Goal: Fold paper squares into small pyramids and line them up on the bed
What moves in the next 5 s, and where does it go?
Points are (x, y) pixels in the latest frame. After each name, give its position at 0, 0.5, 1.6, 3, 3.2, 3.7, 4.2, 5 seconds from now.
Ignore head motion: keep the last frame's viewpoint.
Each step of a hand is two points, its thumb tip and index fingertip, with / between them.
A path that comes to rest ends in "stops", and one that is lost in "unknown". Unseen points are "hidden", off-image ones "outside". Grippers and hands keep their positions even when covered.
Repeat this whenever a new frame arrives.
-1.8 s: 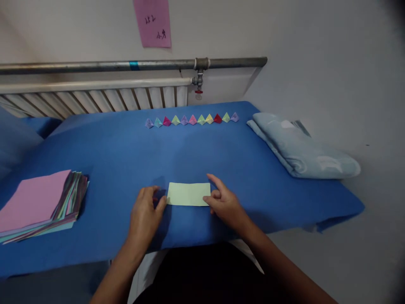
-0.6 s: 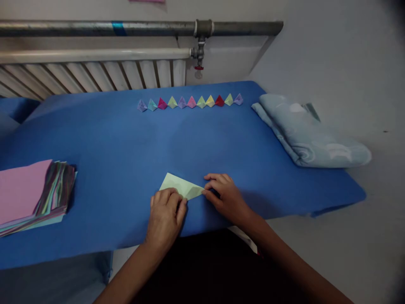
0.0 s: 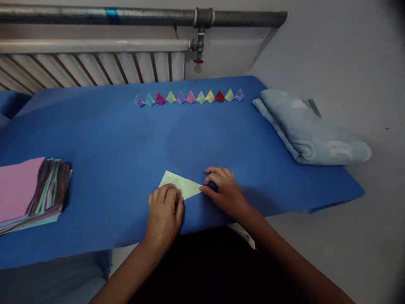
light green origami paper: (180, 187) (180, 185) (190, 190) (189, 206) (188, 205) (190, 200) (190, 198) (187, 192)
left hand: (179, 195)/(182, 192) (193, 203)/(192, 195) (178, 201)/(180, 195) (175, 201)/(186, 200) (173, 204)/(184, 203) (182, 210)/(186, 203) (183, 210)/(188, 204) (182, 201)/(182, 203)
right hand: (202, 185)/(205, 185) (207, 193)/(199, 185) (199, 186)/(196, 191) (188, 191)/(177, 171) (199, 205)/(185, 181) (211, 199)/(201, 200) (209, 206)/(200, 201) (208, 197)/(209, 203)

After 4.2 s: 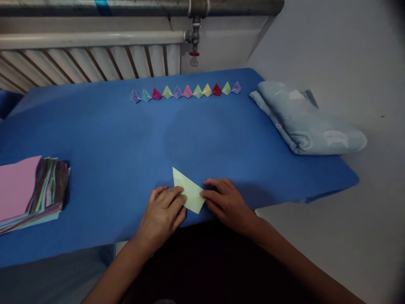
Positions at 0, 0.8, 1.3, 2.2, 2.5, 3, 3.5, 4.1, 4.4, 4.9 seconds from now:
light green origami paper: (189, 192) (187, 186) (186, 186) (184, 187) (183, 187) (187, 189) (189, 172) (183, 113) (184, 120) (189, 128)
left hand: (183, 204)/(188, 198) (182, 195)/(182, 197) (178, 195)/(185, 188) (170, 213)/(182, 198) (168, 215)/(181, 199) (169, 217)/(178, 201) (176, 178)/(173, 169) (178, 115)/(175, 122) (179, 121)/(177, 126) (180, 126)/(178, 134)
right hand: (208, 198)/(199, 194) (207, 190)/(208, 195) (207, 190)/(206, 192) (198, 197)/(197, 194) (189, 199)/(184, 185) (194, 193)/(191, 177) (193, 180)/(190, 162) (187, 116)/(186, 107) (186, 124)/(187, 117) (196, 111)/(195, 112)

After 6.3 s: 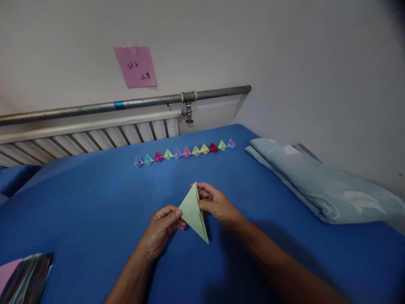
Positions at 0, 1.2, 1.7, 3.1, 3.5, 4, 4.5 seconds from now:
light green origami paper: (194, 212) (195, 219) (195, 219) (184, 218) (184, 216) (179, 214) (181, 218)
left hand: (182, 210)/(182, 216) (184, 209)/(184, 211) (185, 208)/(180, 212) (178, 215)/(177, 207) (175, 205)/(175, 202) (177, 208)/(173, 205) (173, 205)/(173, 213)
right hand: (193, 205)/(190, 189) (184, 214)/(186, 204) (180, 212)/(187, 213) (189, 209)/(179, 206) (188, 208)/(185, 208) (189, 199)/(185, 197) (180, 218)/(183, 205)

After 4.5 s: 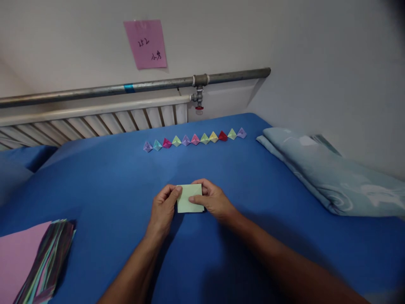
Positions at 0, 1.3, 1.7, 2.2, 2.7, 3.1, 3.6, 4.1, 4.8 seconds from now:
light green origami paper: (190, 198) (192, 204) (193, 198) (192, 213) stops
left hand: (183, 186)/(182, 194) (185, 187)/(186, 199) (189, 194)/(188, 196) (184, 210)/(194, 209) (183, 220)/(192, 211) (183, 216)/(190, 211) (183, 218)/(189, 210) (184, 209)/(185, 212) (181, 206)/(181, 210)
right hand: (189, 198)/(192, 187) (191, 191)/(194, 199) (197, 191)/(194, 186) (199, 202)/(193, 207) (204, 217)/(193, 213) (204, 213)/(195, 211) (201, 214)/(195, 212) (203, 207)/(203, 212) (204, 203)/(206, 210)

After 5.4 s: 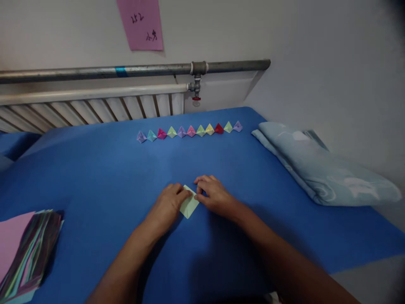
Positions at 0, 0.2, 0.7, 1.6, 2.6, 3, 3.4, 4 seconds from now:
left hand: (180, 197)/(189, 197) (183, 200)/(193, 201) (186, 196)/(194, 186) (183, 201)/(182, 195) (189, 218)/(185, 211) (185, 213)/(184, 213) (179, 211)/(181, 213) (178, 201)/(177, 206)
right hand: (196, 195)/(199, 198) (197, 195)/(200, 198) (204, 196)/(201, 193) (201, 194)/(199, 196) (199, 198)/(194, 203) (198, 198)/(194, 204) (189, 205)/(184, 206) (184, 205)/(184, 206)

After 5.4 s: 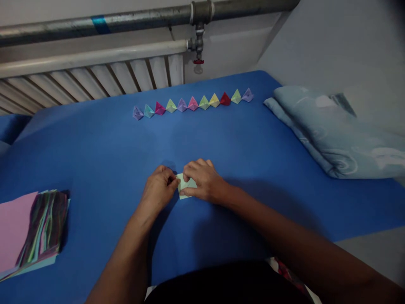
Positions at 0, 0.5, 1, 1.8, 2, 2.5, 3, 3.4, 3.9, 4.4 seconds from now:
light green origami paper: (187, 185) (189, 183) (191, 186) (195, 160) (191, 167) (190, 170) (191, 185) (192, 183) (193, 179) (194, 178)
left hand: (176, 179)/(175, 183) (175, 178)/(180, 171) (176, 183)/(176, 180) (192, 164)/(187, 159) (188, 167)/(185, 166) (181, 170)/(187, 170) (184, 189)/(189, 185) (182, 189)/(188, 186) (183, 180)/(182, 183) (184, 177)/(181, 182)
right hand: (179, 192)/(186, 182) (194, 169)/(196, 164) (203, 164)/(204, 160) (196, 161)/(193, 160) (193, 167)/(198, 173) (195, 169)/(191, 170) (198, 190)/(193, 187) (203, 188)/(200, 188) (204, 181)/(206, 186) (205, 179)/(208, 185)

